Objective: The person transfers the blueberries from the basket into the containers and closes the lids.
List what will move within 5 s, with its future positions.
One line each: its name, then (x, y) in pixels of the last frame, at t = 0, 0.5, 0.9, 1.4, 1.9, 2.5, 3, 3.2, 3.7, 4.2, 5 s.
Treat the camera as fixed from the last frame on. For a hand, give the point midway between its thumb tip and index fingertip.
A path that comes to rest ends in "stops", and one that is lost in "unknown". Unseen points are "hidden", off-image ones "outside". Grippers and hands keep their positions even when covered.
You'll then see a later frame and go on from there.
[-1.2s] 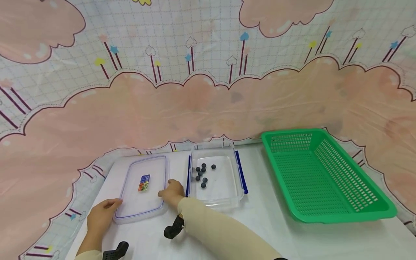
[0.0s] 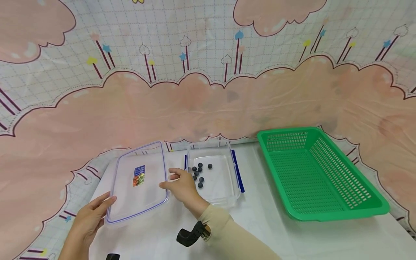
clear plastic lid with blue rim: (138, 181) (164, 175) (184, 169) (203, 167) (211, 167) stops
left hand: (110, 194) (137, 186) (156, 180) (175, 174) (182, 173) (184, 174) (184, 175) (184, 175) (182, 166) (183, 167) (179, 174)
right hand: (160, 178) (185, 172) (204, 167) (222, 167) (229, 169) (230, 171) (229, 170) (229, 170) (229, 161) (228, 162) (231, 167)

